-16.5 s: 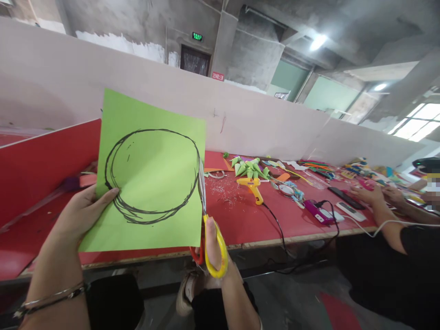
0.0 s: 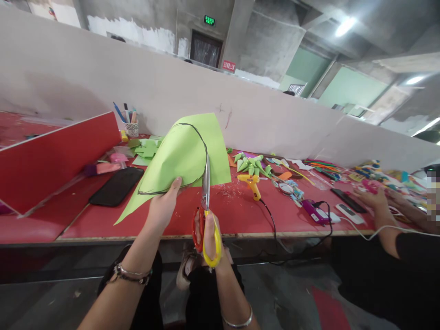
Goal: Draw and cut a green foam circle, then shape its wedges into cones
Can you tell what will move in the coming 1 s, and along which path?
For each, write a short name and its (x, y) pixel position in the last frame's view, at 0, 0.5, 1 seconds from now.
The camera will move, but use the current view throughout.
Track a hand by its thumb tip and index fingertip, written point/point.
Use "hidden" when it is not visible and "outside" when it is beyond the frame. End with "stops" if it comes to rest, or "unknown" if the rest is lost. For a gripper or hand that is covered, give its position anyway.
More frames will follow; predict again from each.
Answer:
right hand: (207, 216)/(194, 222) (206, 213)/(196, 215) (213, 208)/(197, 218)

